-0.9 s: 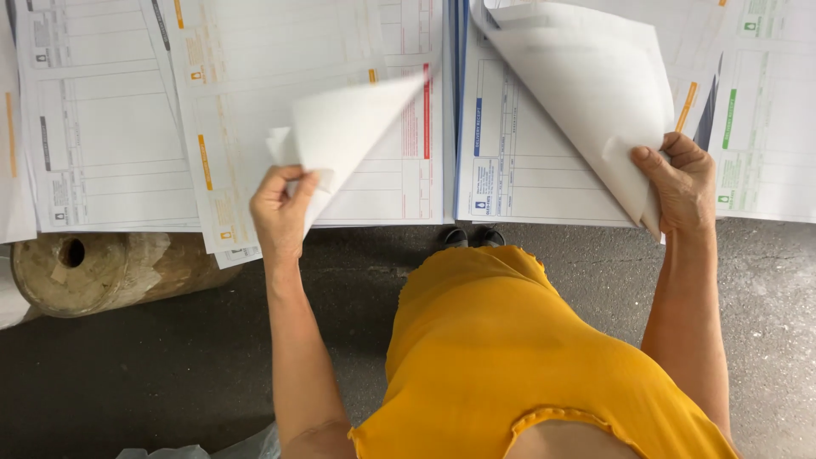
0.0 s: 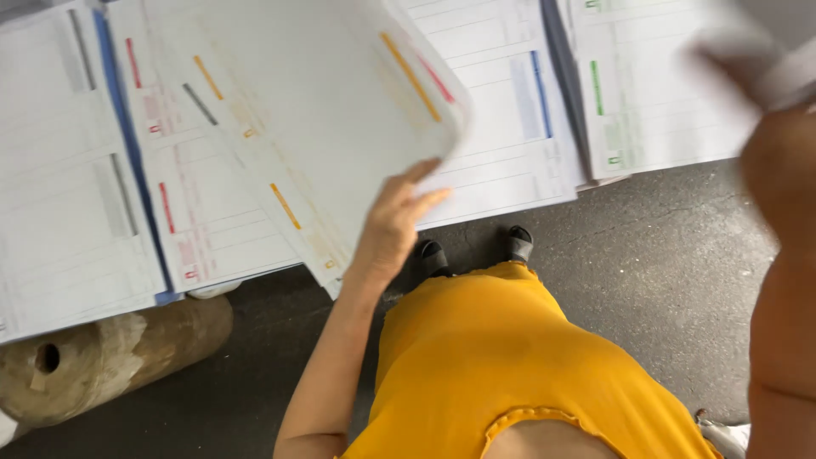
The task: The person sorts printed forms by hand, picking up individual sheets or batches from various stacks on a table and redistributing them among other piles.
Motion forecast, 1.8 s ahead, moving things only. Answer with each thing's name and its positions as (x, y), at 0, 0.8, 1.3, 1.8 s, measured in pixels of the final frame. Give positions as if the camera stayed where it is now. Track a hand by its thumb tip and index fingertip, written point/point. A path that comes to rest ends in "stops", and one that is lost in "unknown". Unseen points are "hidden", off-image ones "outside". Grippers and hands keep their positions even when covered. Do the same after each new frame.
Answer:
batch of orange-marked printed forms: (312, 121) (415, 101) (402, 81) (542, 85)
batch of orange-marked printed forms: (771, 38) (726, 36) (690, 60) outside
left hand: (432, 203)/(450, 190) (455, 197)/(448, 196) (397, 168)/(393, 167) (596, 191)/(615, 176)
right hand: (727, 108)/(710, 109) (701, 181)/(697, 164) (694, 166)/(701, 163) outside

